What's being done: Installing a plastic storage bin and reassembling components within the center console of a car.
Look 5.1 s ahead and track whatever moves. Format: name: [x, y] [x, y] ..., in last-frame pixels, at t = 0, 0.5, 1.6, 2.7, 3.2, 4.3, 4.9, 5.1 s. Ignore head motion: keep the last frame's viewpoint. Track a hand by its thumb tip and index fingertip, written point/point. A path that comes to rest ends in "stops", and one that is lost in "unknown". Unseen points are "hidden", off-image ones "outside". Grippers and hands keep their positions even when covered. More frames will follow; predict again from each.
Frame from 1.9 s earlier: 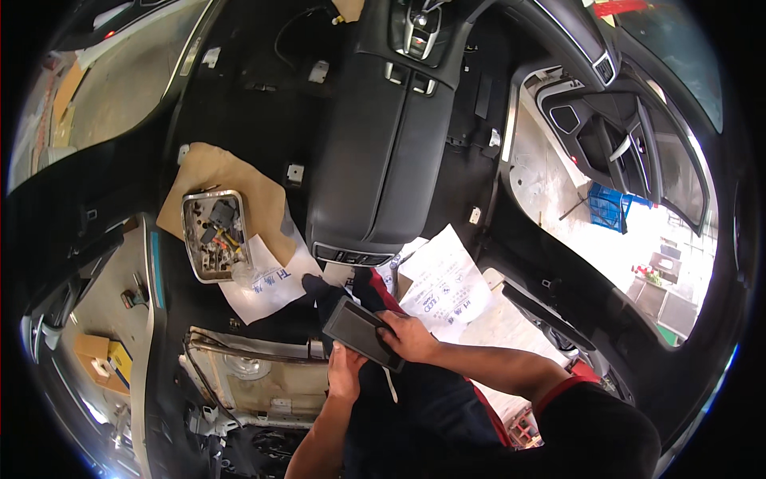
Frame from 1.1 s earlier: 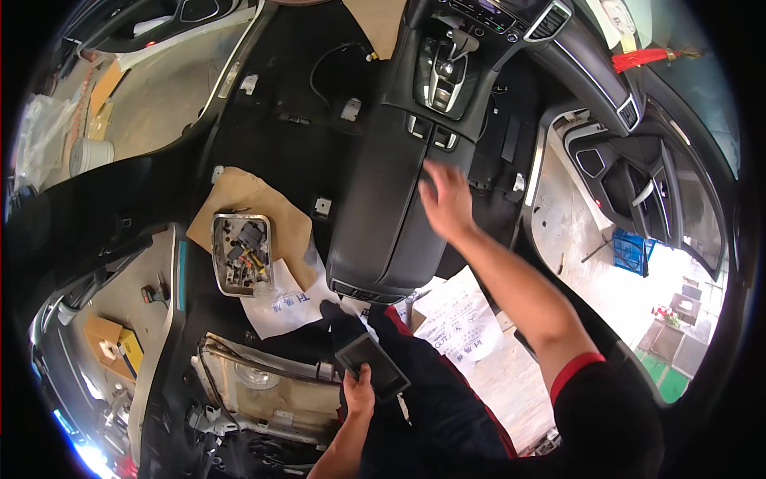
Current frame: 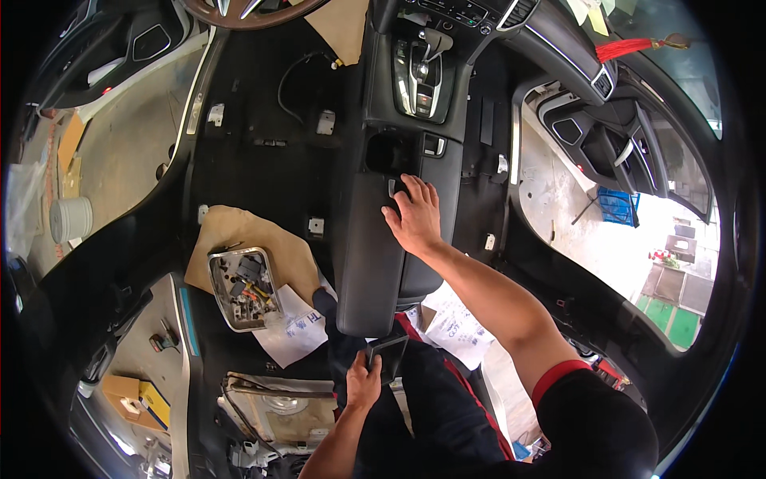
black plastic storage bin: [385, 358] [391, 341] [403, 352] [364, 346] [345, 335] [363, 350] [332, 331] [324, 327]
black padded armrest lid half: [370, 253] [371, 251] [369, 218] stops
left hand: [377, 356]/[373, 356] [381, 336]/[375, 333] [391, 348]/[386, 347] [356, 340]/[356, 341] [338, 326]/[337, 323] [356, 343]/[350, 339] [330, 335]/[322, 329] [323, 330]/[315, 325]
right hand: [388, 209]/[398, 199] [386, 212]/[397, 200] [362, 205]/[352, 187] [372, 192]/[360, 177] [371, 196]/[358, 179] [368, 190]/[356, 175] [372, 187]/[360, 173] [373, 186]/[361, 172]

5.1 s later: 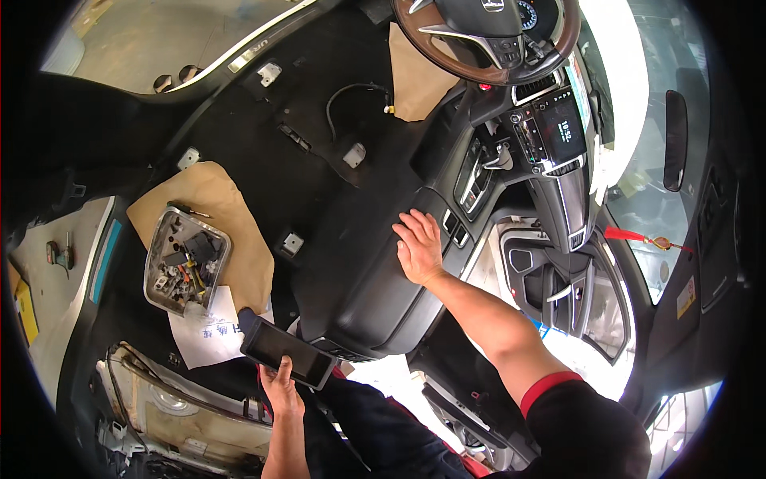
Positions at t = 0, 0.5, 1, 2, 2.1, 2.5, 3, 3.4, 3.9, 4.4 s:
black plastic storage bin: [288, 353] [297, 346] [337, 311] [506, 199] [507, 189] [506, 169] [505, 175] [508, 171] [503, 156] [498, 155]
left hand: [288, 357]/[275, 347] [295, 355]/[284, 345] [339, 324]/[322, 307] [447, 218]/[454, 199] [444, 221]/[451, 203] [443, 221]/[450, 205] stops

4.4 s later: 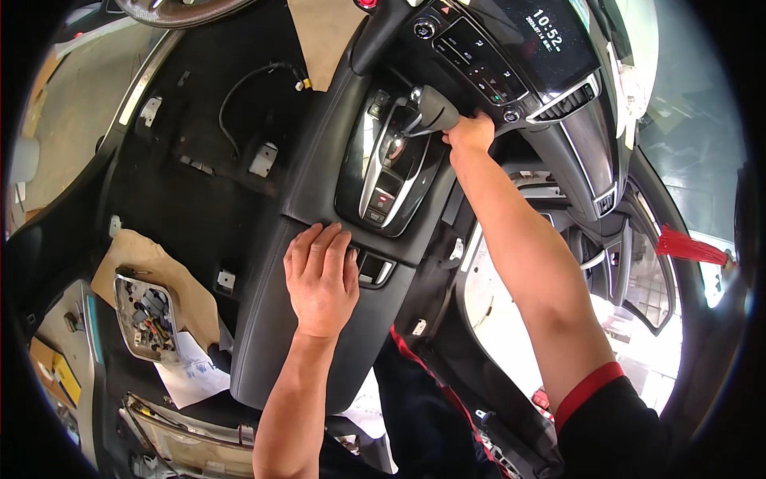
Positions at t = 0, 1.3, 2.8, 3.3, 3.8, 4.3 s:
black plastic storage bin: [458, 101] [454, 80] [466, 75] [472, 74] [464, 77] [457, 83]
left hand: [346, 254]/[345, 233] [355, 250]/[353, 235] [362, 244]/[358, 234] [367, 259]/[366, 239] stops
right hand: [446, 113]/[475, 111] [464, 115]/[452, 95] [486, 100]/[484, 88] [494, 102]/[492, 90] [483, 123]/[479, 103] [485, 114]/[480, 103]

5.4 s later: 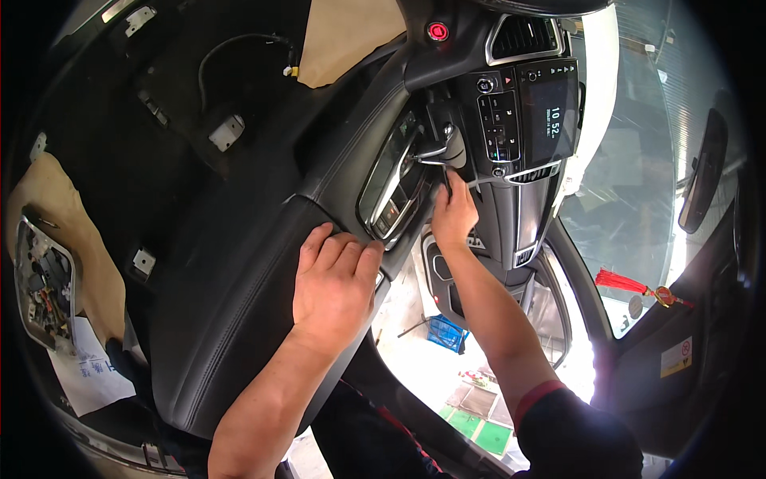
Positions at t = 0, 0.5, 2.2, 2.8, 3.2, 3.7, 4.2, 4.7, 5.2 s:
black plastic storage bin: [443, 134] [468, 246] [220, 398] outside outside outside [234, 466] [259, 466] outside
left hand: [366, 261]/[378, 247] [378, 269]/[382, 247] [213, 361]/[246, 345] outside/[222, 457] outside/[228, 469] outside/[269, 464] [233, 475]/[226, 456] outside/[247, 465] outside
right hand: [445, 188]/[453, 175] [489, 286]/[495, 274] [287, 343]/[280, 321] [307, 331]/[300, 301] [307, 328]/[298, 302] [308, 378]/[310, 360] [281, 478]/[279, 459] [283, 460]/[287, 448] outside

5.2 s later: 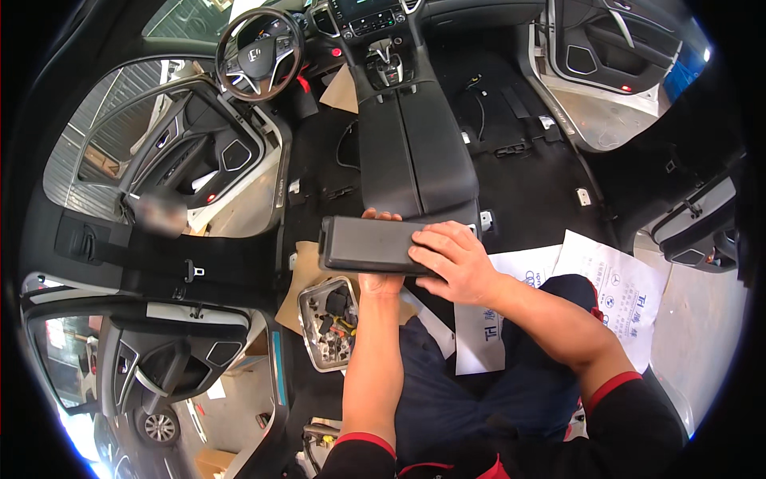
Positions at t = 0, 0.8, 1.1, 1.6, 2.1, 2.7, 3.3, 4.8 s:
black plastic storage bin: [377, 247] [406, 240] [428, 239] [435, 217] [430, 221] [430, 221] [430, 219] [425, 223]
left hand: [364, 231]/[373, 213] [411, 236]/[433, 229] [422, 238]/[443, 233] [402, 224]/[399, 211] [401, 226]/[397, 213] [397, 227]/[394, 211] [394, 228]/[392, 207] [389, 231]/[387, 212]
right hand: [430, 273]/[418, 251] [456, 216]/[453, 195] [454, 215]/[451, 199] [465, 197]/[466, 194] [459, 200]/[458, 206] [457, 200]/[459, 207] [458, 200]/[463, 199] [450, 204]/[452, 203]

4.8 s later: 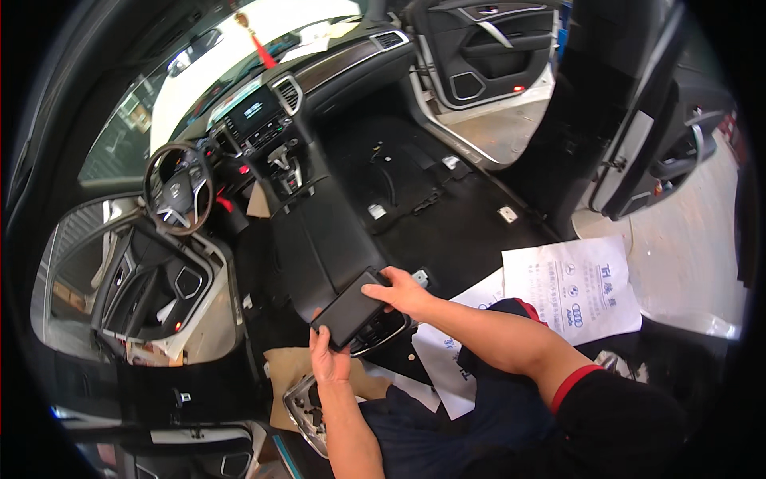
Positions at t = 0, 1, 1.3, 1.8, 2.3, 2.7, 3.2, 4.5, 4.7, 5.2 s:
black plastic storage bin: [353, 309] [355, 330] [325, 372] [335, 377] [342, 381] [349, 386] [346, 401] [342, 409] [334, 412] [339, 400]
left hand: [324, 325]/[319, 309] [336, 345]/[316, 344] [310, 393]/[297, 390] [325, 392]/[298, 391] [321, 399]/[301, 393] [335, 399]/[302, 398] [326, 412]/[301, 405] [332, 415]/[296, 410] [322, 421]/[293, 414] [309, 417]/[296, 403]
right hand: [365, 288]/[372, 283] [369, 322]/[356, 300] [348, 359]/[332, 340] [362, 370]/[343, 356] [367, 378]/[345, 364] [378, 387]/[355, 368] [376, 401]/[352, 388] [377, 414]/[364, 403] [371, 419]/[358, 410] [373, 411]/[365, 400]

